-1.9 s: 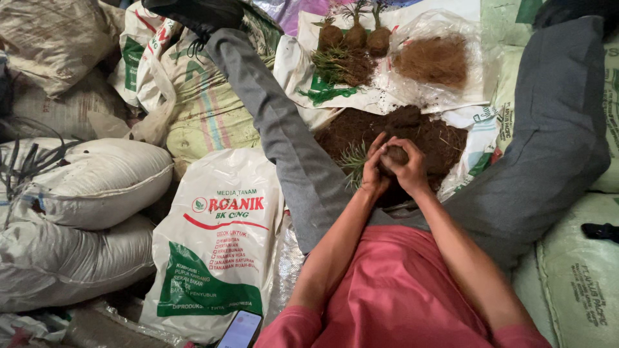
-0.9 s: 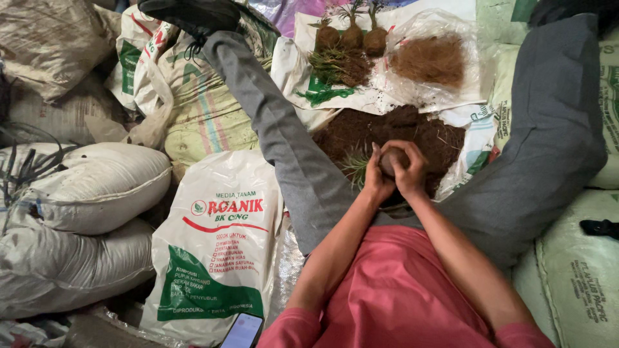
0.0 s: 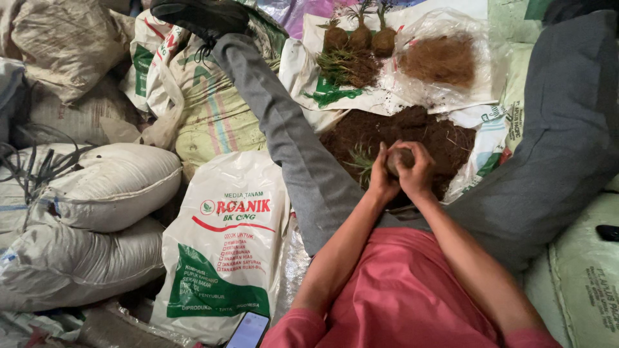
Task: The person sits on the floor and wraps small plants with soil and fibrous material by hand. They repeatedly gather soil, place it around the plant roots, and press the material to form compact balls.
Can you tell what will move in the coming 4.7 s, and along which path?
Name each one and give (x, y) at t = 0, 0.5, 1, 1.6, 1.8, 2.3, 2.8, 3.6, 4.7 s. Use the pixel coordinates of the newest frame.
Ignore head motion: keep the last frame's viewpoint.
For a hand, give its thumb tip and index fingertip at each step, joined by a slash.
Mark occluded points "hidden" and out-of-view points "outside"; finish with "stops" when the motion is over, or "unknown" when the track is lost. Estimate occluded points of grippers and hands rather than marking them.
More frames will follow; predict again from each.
soil ball with small green plant: (398, 162) (393, 159) (401, 160) (398, 161) (398, 164) (398, 163) (397, 162) (407, 159) (401, 138)
left hand: (383, 147)/(397, 140) (382, 147)/(390, 138) (384, 146)/(392, 136) (386, 148)/(391, 137) (392, 152)/(390, 136) (394, 153)/(393, 135) (385, 147)/(391, 137) (394, 146)/(396, 134) (389, 121)/(397, 120)
right hand: (395, 150)/(400, 146) (389, 153)/(396, 144) (404, 150)/(402, 148) (406, 149)/(402, 148) (408, 147)/(401, 145) (409, 147)/(402, 147) (404, 151)/(400, 147) (414, 149)/(417, 142) (407, 127)/(408, 123)

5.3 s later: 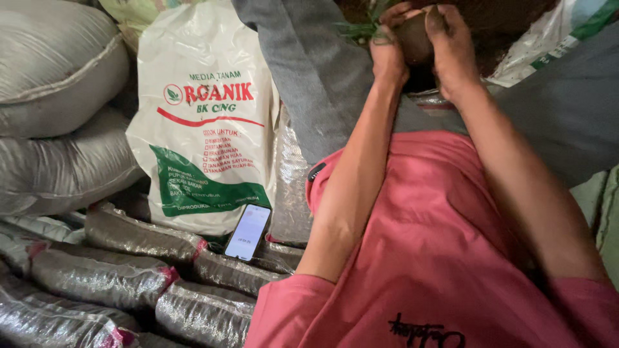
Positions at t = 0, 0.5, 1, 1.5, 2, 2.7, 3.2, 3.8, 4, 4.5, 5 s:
soil ball with small green plant: (414, 39) (428, 53) (429, 52) (429, 55) (429, 56) (416, 56) (419, 54) (413, 59) (417, 58) stops
left hand: (394, 15)/(407, 4) (432, 40)/(437, 26) (438, 41)/(437, 20) (435, 39)/(436, 21) (436, 40)/(435, 21) (387, 32)/(421, 26) (393, 30)/(420, 17) (391, 34)/(418, 18) (392, 39)/(415, 18) (406, 35)/(422, 20) (399, 32)/(421, 25)
right hand: (430, 13)/(424, 13) (453, 25)/(439, 28) (458, 24)/(445, 30) (453, 25)/(443, 31) (454, 28)/(443, 31) (419, 44)/(429, 30) (427, 37)/(426, 31) (413, 51)/(424, 38) (419, 49)/(427, 35) (425, 50)/(430, 37) (435, 40)/(428, 36)

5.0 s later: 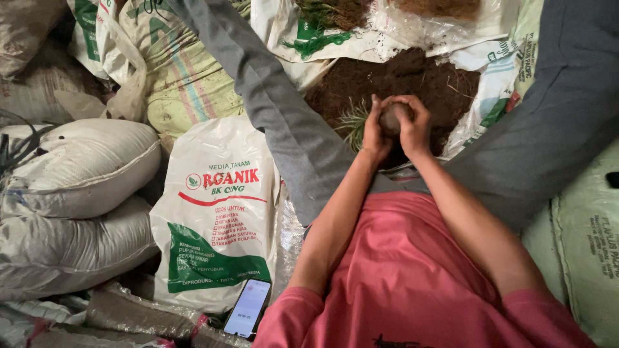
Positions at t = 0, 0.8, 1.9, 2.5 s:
right hand: (399, 106)/(394, 104) (399, 103)/(391, 105) (378, 123)/(399, 92) (382, 122)/(393, 99)

